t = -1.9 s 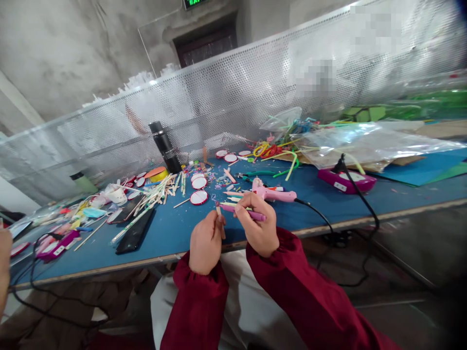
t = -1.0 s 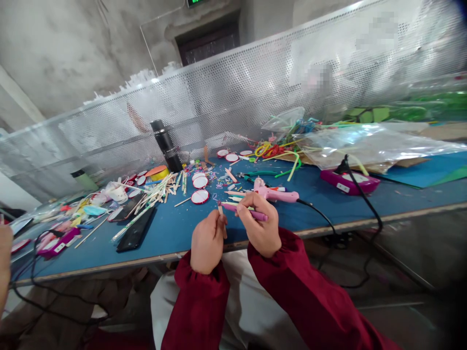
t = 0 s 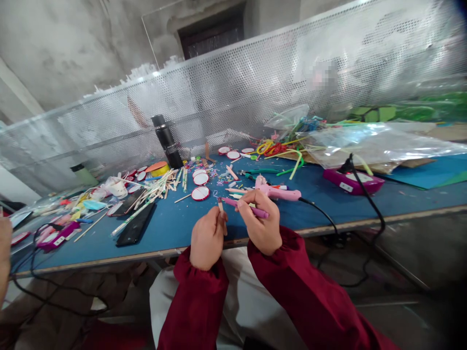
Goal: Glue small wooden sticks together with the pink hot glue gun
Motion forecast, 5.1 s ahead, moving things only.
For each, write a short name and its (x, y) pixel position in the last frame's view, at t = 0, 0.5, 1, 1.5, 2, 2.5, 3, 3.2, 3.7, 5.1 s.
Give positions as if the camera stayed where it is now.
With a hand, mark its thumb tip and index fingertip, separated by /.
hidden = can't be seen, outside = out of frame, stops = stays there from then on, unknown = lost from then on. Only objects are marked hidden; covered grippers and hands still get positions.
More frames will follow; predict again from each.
pink-purple pen: (244, 208) (246, 209) (246, 208) (246, 208) (255, 207) (245, 210) stops
right hand: (242, 200)/(243, 211) (242, 200)/(242, 211) (242, 200)/(242, 211) (243, 201)/(243, 212) (252, 198)/(250, 207) (241, 202)/(240, 212) stops

